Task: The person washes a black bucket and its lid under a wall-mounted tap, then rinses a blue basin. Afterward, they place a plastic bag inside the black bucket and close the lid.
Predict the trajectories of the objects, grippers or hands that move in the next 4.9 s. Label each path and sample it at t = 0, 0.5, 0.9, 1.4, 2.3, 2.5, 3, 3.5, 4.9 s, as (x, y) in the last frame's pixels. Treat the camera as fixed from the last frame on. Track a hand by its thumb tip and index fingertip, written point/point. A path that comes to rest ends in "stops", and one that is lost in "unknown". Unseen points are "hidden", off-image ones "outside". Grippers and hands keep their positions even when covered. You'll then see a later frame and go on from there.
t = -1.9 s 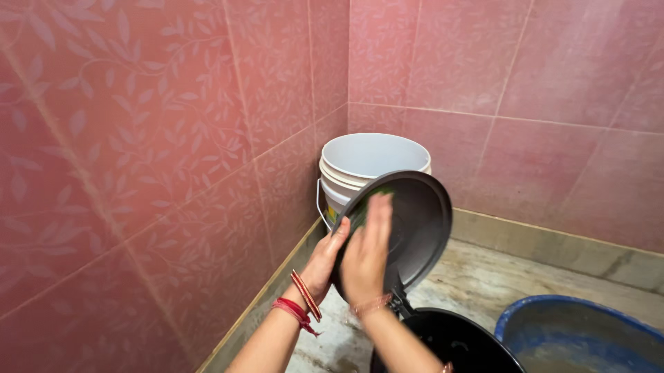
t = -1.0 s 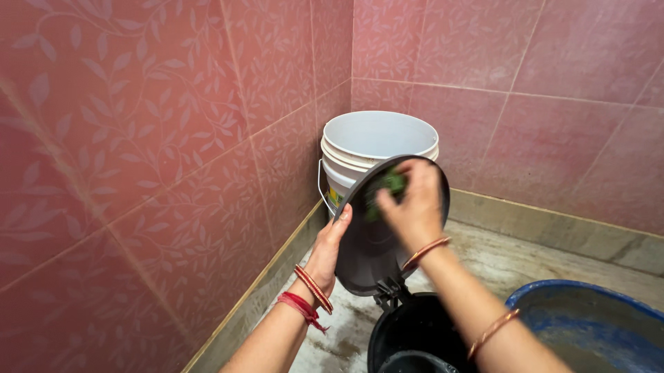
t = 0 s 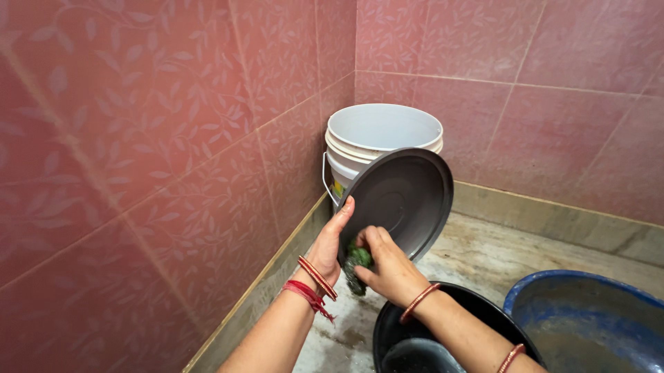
black bucket with hinged grey lid: (441, 321) (438, 320) (423, 319) (426, 316) (445, 322) (439, 325) (445, 329) (457, 330) (442, 361)
green scrubbing pad: (358, 265) (364, 277) (356, 227) (388, 178) (445, 236) (443, 189) (422, 226) (447, 175) outside
left hand: (347, 202)/(351, 204) (345, 202)/(367, 206) (348, 205)/(373, 213) (362, 243)/(378, 203) (365, 256)/(380, 213) (363, 257)/(378, 214) (363, 259)/(379, 217) (367, 257)/(383, 220) (390, 320)/(382, 322)
right hand: (358, 270)/(362, 244) (366, 282)/(365, 255) (357, 218)/(370, 207) (401, 171)/(407, 169) (459, 227)/(448, 232) (445, 182)/(465, 180) (421, 234)/(424, 211) (446, 198)/(435, 183) outside

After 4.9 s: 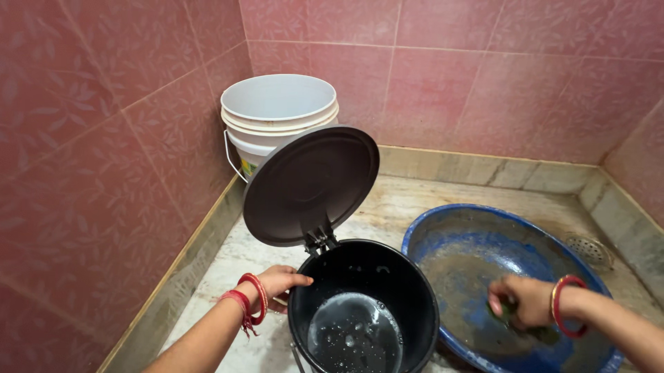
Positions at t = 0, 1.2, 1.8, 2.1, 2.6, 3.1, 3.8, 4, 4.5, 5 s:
black bucket with hinged grey lid: (361, 306) (329, 201) (323, 202) (323, 202) (321, 182) (321, 174) (390, 41) outside outside outside
green scrubbing pad: (516, 317) (245, 338) (245, 338) (245, 338) (245, 338) (245, 338) hidden hidden hidden hidden
blue basin: (503, 285) (503, 285) (503, 285) (503, 285) (481, 272) (437, 198) (446, 188) stops
pale green soap piece: hidden (386, 329) (381, 318) (307, 334) (273, 341) (273, 341) hidden hidden hidden hidden
left hand: (312, 281)/(307, 285) (276, 191)/(269, 195) (276, 199)/(269, 198) (276, 199)/(268, 199) (274, 190)/(264, 192) (269, 180)/(261, 181) (309, 47)/(309, 53) outside outside outside
right hand: (515, 325)/(501, 311) (386, 313)/(383, 312) (377, 331)/(384, 311) (320, 322)/(322, 316) (403, 299)/(404, 284) (409, 262)/(406, 245) (495, 111)/(503, 115) (569, 15)/(570, 28) outside outside

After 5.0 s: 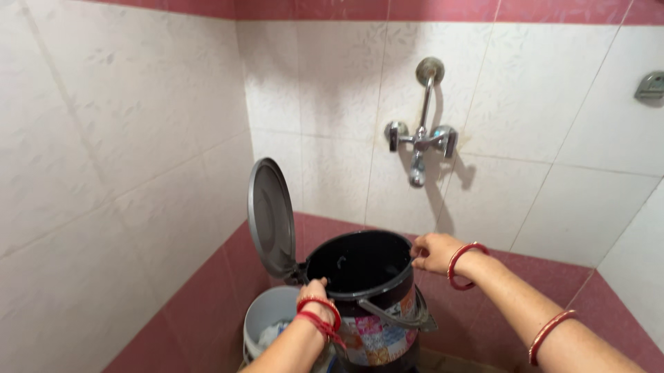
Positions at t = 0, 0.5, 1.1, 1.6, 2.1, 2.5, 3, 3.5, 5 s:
black bucket with hinged grey lid: (365, 295) (387, 251) (407, 248) (400, 258) (397, 265) (399, 264) (394, 270) (401, 273) (430, 283)
chrome tap lever with blue mark: (449, 143) (449, 143) (457, 149) (457, 145) (462, 157) stops
left hand: (322, 278)/(314, 281) (351, 238)/(350, 239) (369, 241)/(366, 243) (364, 248)/(359, 245) (362, 252)/(359, 253) (364, 253)/(360, 251) (365, 254)/(362, 257) (372, 265)/(372, 266) (376, 281)/(376, 283)
right hand: (414, 263)/(417, 253) (414, 212)/(416, 202) (469, 158)/(463, 140) (454, 162)/(461, 150) (476, 150)/(481, 159) (467, 192)/(452, 195) (422, 222)/(413, 217) (415, 212)/(406, 213) (351, 207)/(342, 205)

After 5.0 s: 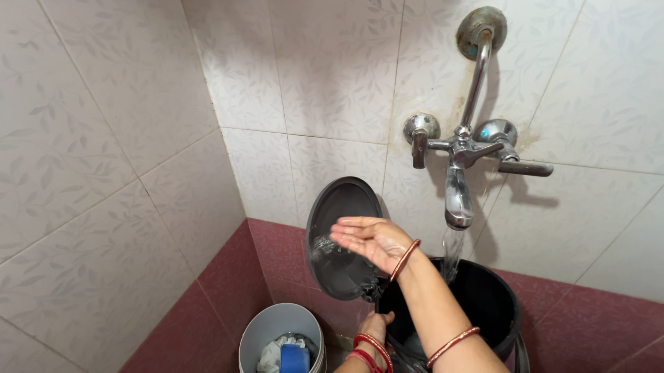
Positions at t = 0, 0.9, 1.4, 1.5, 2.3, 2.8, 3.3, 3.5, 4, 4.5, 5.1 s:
black bucket with hinged grey lid: (462, 316) (426, 326) (425, 328) (422, 328) (424, 330) (410, 332) (397, 321) (401, 314) (410, 315) (422, 303) (449, 299)
left hand: (392, 312)/(392, 310) (391, 328)/(387, 326) (389, 333)/(383, 331) (390, 335)/(381, 335) (397, 339)/(390, 338) (391, 324)/(369, 324) (362, 305)/(345, 295) (362, 299)/(353, 290) (361, 281)/(364, 269) (380, 268)/(358, 263) (462, 249)/(441, 220)
right hand: (357, 229)/(345, 222) (416, 204)/(416, 194) (445, 236)/(445, 230) (421, 214)/(416, 204) (382, 220)/(376, 227) (393, 233)/(395, 233) (458, 291)/(475, 307) (475, 277)/(461, 302) (469, 286)/(467, 289) (470, 287)/(476, 291) (514, 296)/(515, 297)

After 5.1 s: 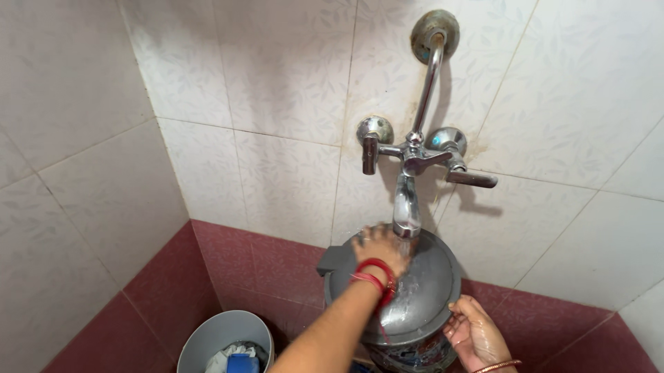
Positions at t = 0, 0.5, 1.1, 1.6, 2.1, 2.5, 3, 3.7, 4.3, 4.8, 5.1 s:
black bucket with hinged grey lid: (396, 306) (398, 310) (403, 305) (371, 303) (368, 308) (382, 314) (406, 311) (397, 317) (419, 307) (419, 301) (407, 310)
left hand: (410, 255)/(391, 225) (326, 249)/(311, 254) (344, 273)/(325, 263) (421, 273)/(414, 245) (420, 302)/(425, 281) (396, 244)/(376, 229) (341, 254)/(322, 270) (422, 300)/(394, 276) (368, 346)/(359, 304) (382, 271)/(375, 270) (398, 271)/(393, 257)
right hand: (457, 301)/(458, 302) (460, 305)/(464, 304) (458, 307)/(460, 308) (429, 294)/(429, 296) (434, 299)/(432, 299) (446, 297)/(448, 297) (470, 299)/(473, 296) (460, 343)/(439, 356) (474, 314)/(457, 313) (484, 311)/(469, 308) (478, 313)/(464, 312)

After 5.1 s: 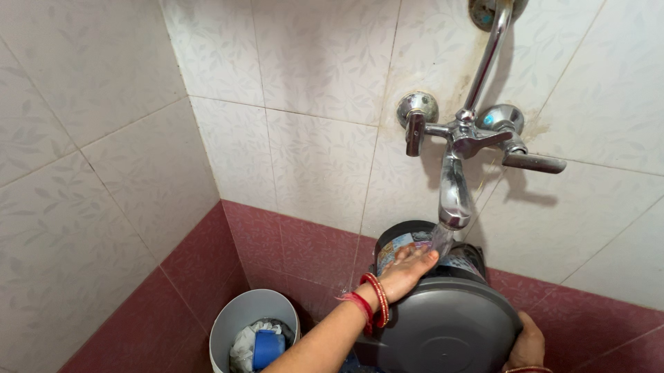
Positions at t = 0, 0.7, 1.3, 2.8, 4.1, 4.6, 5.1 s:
black bucket with hinged grey lid: (441, 303) (417, 306) (423, 303) (445, 319) (389, 352) (380, 334) (377, 320)
left hand: (436, 262)/(429, 247) (417, 252)/(402, 242) (447, 289)/(427, 282) (421, 248)/(401, 243) (390, 268)/(389, 295) (385, 265)/(392, 294) (387, 253)/(398, 279)
right hand: (519, 311)/(502, 309) (413, 236)/(426, 250) (426, 239)/(440, 257) (504, 306)/(505, 320) (397, 283)/(400, 279) (390, 316)/(404, 290) (406, 309)/(419, 281)

